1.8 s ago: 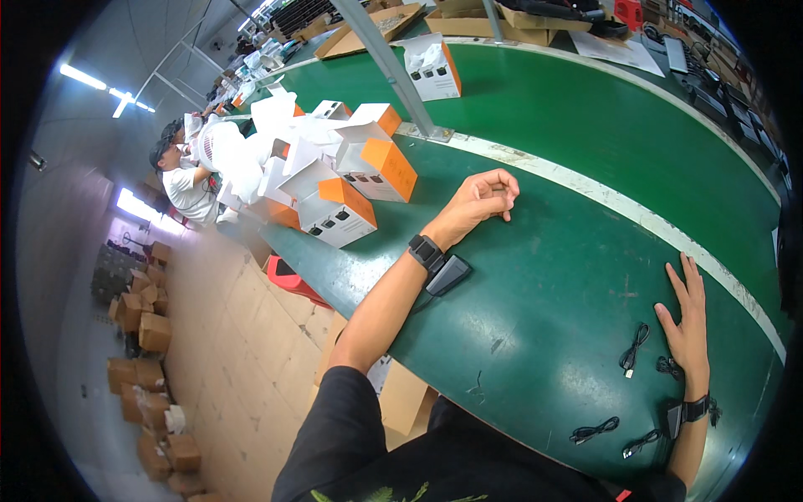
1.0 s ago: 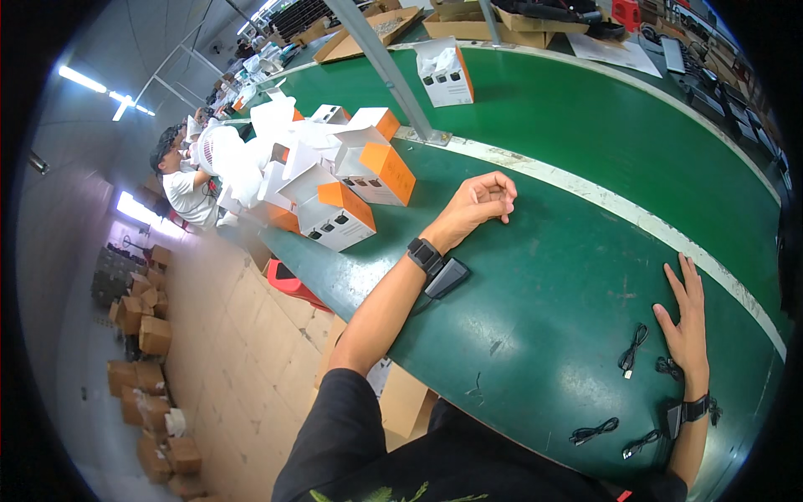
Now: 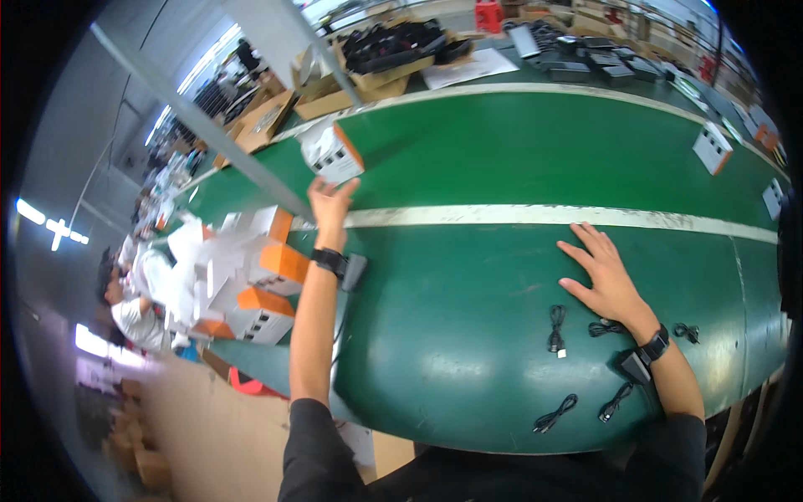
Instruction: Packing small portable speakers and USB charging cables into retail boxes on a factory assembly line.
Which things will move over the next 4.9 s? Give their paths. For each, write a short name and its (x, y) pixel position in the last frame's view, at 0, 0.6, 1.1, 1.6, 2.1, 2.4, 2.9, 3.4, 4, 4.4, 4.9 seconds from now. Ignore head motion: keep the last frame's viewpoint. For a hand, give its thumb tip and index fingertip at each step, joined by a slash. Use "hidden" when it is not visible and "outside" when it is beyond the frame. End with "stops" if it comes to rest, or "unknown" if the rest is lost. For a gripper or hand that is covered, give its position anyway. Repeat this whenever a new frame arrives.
white and orange retail box: (333, 153) (391, 186) (435, 270) (418, 283) (406, 286) (396, 293) (390, 301) (328, 342) (371, 299) (376, 286) (242, 348)
coiled black USB cable: (557, 330) (557, 330) (557, 330) (526, 330) (419, 255) (419, 261) (432, 253) (445, 256) hidden hidden hidden
left hand: (363, 183)/(330, 175) (408, 211)/(368, 180) (448, 294)/(412, 241) (452, 293)/(416, 244) (451, 293)/(419, 243) (450, 294)/(419, 242) (451, 295)/(424, 241) (427, 261)/(435, 245) (435, 277)/(436, 250) (443, 287)/(447, 266) (449, 304)/(460, 280)
right hand: (570, 284)/(569, 245) (566, 285)/(565, 253) (573, 324)/(550, 316) (534, 342)/(544, 333) (449, 271)/(446, 254) (455, 268)/(449, 255) (468, 263)/(456, 242) (491, 268)/(461, 249) (474, 287)/(464, 270) (474, 277)/(471, 258) (481, 291)/(468, 263)

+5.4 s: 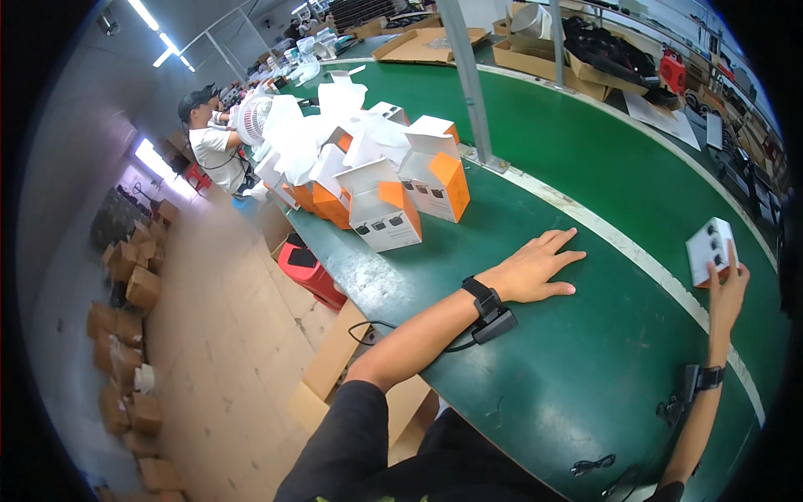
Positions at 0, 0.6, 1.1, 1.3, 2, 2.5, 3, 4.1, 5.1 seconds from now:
white and orange retail box: (711, 252) (778, 320) stops
right hand: (719, 268)/(735, 242) (644, 300)/(660, 261) unknown

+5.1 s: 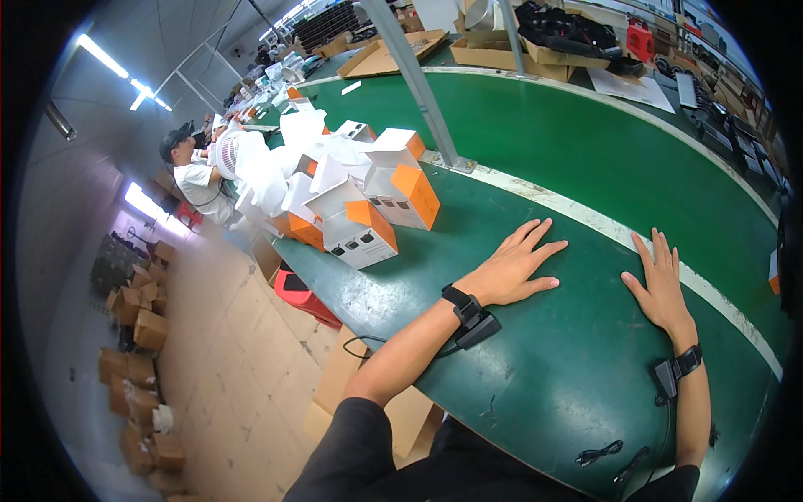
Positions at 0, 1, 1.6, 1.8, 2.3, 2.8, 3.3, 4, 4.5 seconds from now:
left hand: (559, 285)/(566, 242) (462, 267)/(481, 242) outside outside (614, 352)/(623, 358) (630, 354)/(631, 354) (614, 332)/(621, 337) (706, 294)/(729, 308) (607, 319)/(679, 357)

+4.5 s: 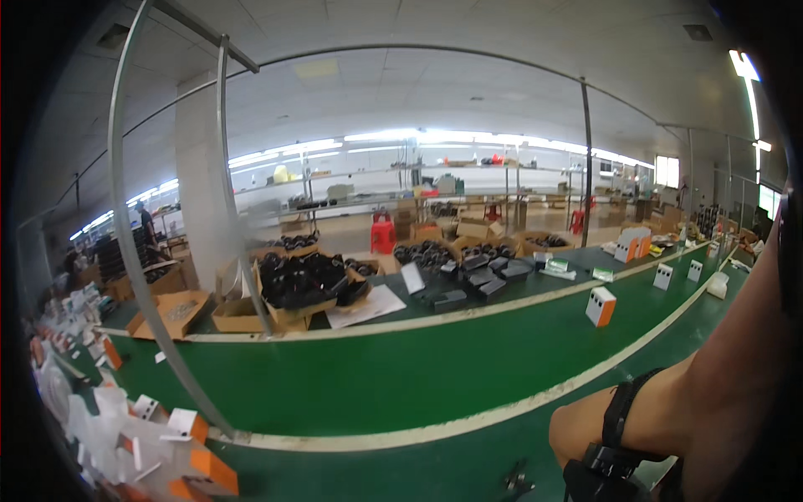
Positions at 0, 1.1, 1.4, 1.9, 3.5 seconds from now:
left hand: outside (364, 435)/(391, 437) (365, 443)/(387, 442) (373, 446)/(388, 444) (383, 470)/(386, 452)

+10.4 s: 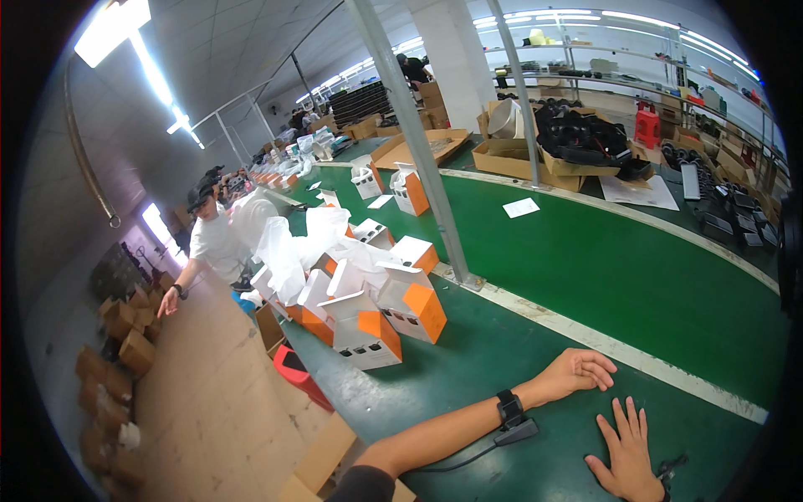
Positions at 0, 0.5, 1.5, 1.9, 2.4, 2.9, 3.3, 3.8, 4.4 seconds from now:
small white paper card: (521, 207) (521, 207) (521, 207) (602, 242) (647, 265) (615, 307) (515, 442) (337, 446) hidden
left hand: (597, 384)/(616, 371) (598, 383)/(616, 370) (575, 292)/(577, 282) (559, 242)/(544, 218) (578, 275)/(571, 260) (592, 304)/(593, 284) (620, 320)/(623, 299) (343, 457)/(343, 462) (336, 432)/(343, 431)
right hand: (588, 466)/(604, 423) (596, 457)/(606, 414) (567, 437)/(585, 400) (557, 441)/(577, 402) (577, 454)/(593, 415) (590, 455)/(605, 414) (605, 449)/(612, 412) (608, 445)/(617, 406) (587, 459)/(601, 419)

